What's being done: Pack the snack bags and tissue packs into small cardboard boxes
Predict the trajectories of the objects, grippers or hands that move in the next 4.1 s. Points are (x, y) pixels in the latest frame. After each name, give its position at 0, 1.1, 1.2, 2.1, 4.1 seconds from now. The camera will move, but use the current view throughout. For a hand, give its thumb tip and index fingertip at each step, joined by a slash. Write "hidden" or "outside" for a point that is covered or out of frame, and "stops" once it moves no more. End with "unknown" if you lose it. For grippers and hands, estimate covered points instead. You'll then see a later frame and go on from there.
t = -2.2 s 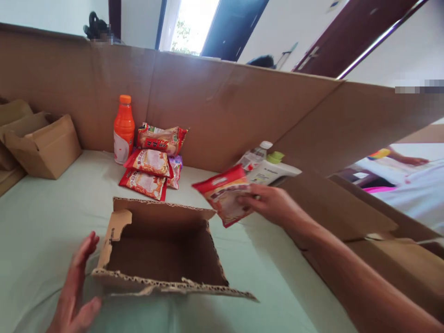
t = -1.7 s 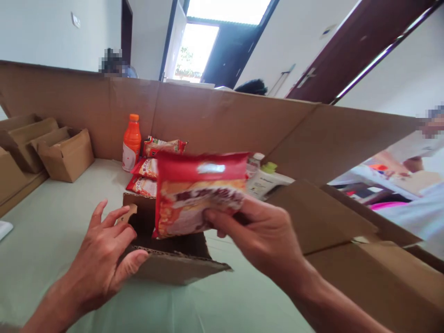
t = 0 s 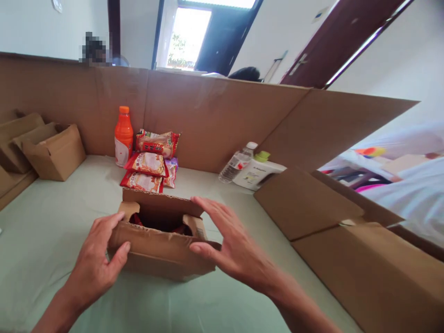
small cardboard box: (165, 239) (159, 227) (165, 227) (268, 194) (270, 200)
small cardboard box: (57, 153) (57, 153) (57, 153) (57, 153) (155, 244)
left hand: (122, 238)/(125, 213) (125, 222)/(129, 211) (129, 226)/(132, 209) (139, 252)/(144, 243) (104, 256)/(112, 248)
right hand: (193, 241)/(193, 197) (186, 264)/(166, 224) (195, 265)/(176, 226) (281, 196)/(302, 187) unknown

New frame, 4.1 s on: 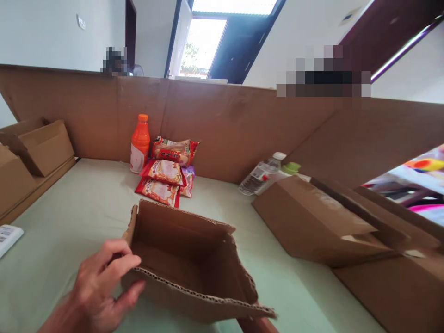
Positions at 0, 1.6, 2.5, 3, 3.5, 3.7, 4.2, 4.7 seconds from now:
small cardboard box: (187, 264) (178, 246) (189, 270) (186, 262) (184, 251) (180, 248) (179, 250) (172, 245)
red snack bag: (164, 171) (180, 203) (181, 201) (157, 241) (170, 249) (170, 249) hidden hidden
left hand: (129, 271)/(139, 263) (142, 270)/(124, 228) (152, 262)/(149, 254) (150, 264)/(144, 266) (134, 263)/(136, 244) (139, 259)/(142, 244) (138, 240)/(140, 217) (135, 240)/(148, 228)

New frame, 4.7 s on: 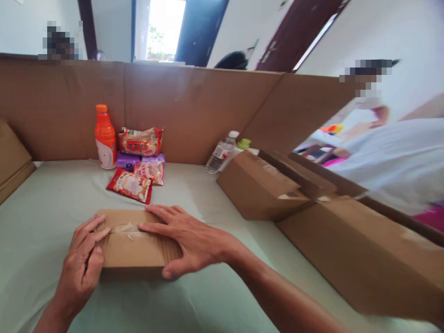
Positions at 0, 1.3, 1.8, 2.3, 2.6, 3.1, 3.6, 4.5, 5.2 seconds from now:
small cardboard box: (135, 242) (288, 232) stops
small cardboard box: outside outside outside outside (116, 253) (131, 246) (132, 242) (129, 247) (130, 246)
red snack bag: (130, 186) (130, 186) (130, 186) (130, 186) (130, 186) (130, 186) (126, 189) (174, 183) (182, 230)
left hand: (96, 247)/(109, 232) (130, 298)/(139, 272) outside unknown

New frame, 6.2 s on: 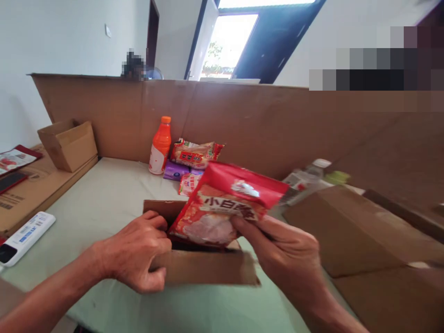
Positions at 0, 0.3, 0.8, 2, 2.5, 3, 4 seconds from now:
small cardboard box: (198, 252) (187, 246) (185, 245) (184, 248) (185, 249) (186, 249) (176, 235)
red snack bag: (222, 208) (194, 226) (171, 236) (163, 234) (172, 230) stops
small pink snack bag: (190, 184) (190, 184) (190, 184) (190, 184) (198, 183) (224, 171) (183, 245)
left hand: (160, 266)/(154, 262) (160, 268)/(156, 267) (155, 262)/(156, 263) (148, 261)/(156, 272) unknown
right hand: (231, 221)/(228, 236) (222, 234)/(227, 257) (194, 241)/(198, 253) (181, 229)/(174, 232) (210, 177)/(207, 178) (230, 173)/(244, 182) (236, 276)/(222, 246)

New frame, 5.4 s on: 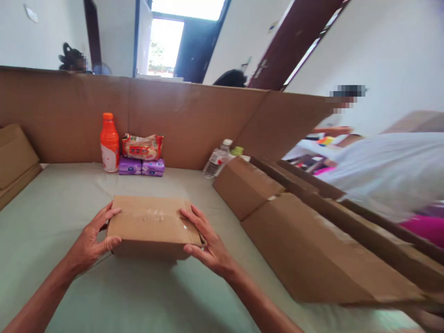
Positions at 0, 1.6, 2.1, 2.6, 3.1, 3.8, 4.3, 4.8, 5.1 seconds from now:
small cardboard box: (151, 227) (218, 187) stops
small cardboard box: (14, 155) (14, 155) (14, 155) (64, 182) (130, 218) (135, 215) (143, 218) (135, 219) (128, 220)
large rice cracker bag: (142, 147) (142, 147) (142, 147) (142, 147) (142, 147) (142, 147) (141, 153) (146, 135) (125, 173)
left hand: (119, 236)/(120, 211) (207, 246)/(211, 237) (57, 197)/(58, 187) unknown
right hand: (185, 249)/(180, 213) (211, 237)/(211, 226) (138, 251)/(135, 236) (130, 246)/(127, 232) (157, 220)/(153, 215) (161, 203)/(158, 207) (150, 151)/(149, 154) (157, 153)/(158, 153) (145, 182)/(140, 182)

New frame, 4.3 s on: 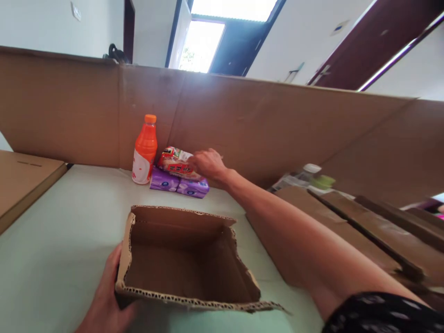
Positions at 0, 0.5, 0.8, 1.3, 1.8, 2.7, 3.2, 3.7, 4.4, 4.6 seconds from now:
small cardboard box: (184, 259) (186, 270) (188, 283) (190, 286) (187, 277) (212, 319) (212, 319) (194, 288) (189, 281) (191, 281)
large rice cracker bag: (182, 164) (299, 154) (201, 216) (164, 246) (181, 256) stops
right hand: (194, 163)/(192, 166) (322, 200)/(304, 195) (253, 246)/(230, 237) (196, 258)/(192, 265) (212, 256)/(192, 241) unknown

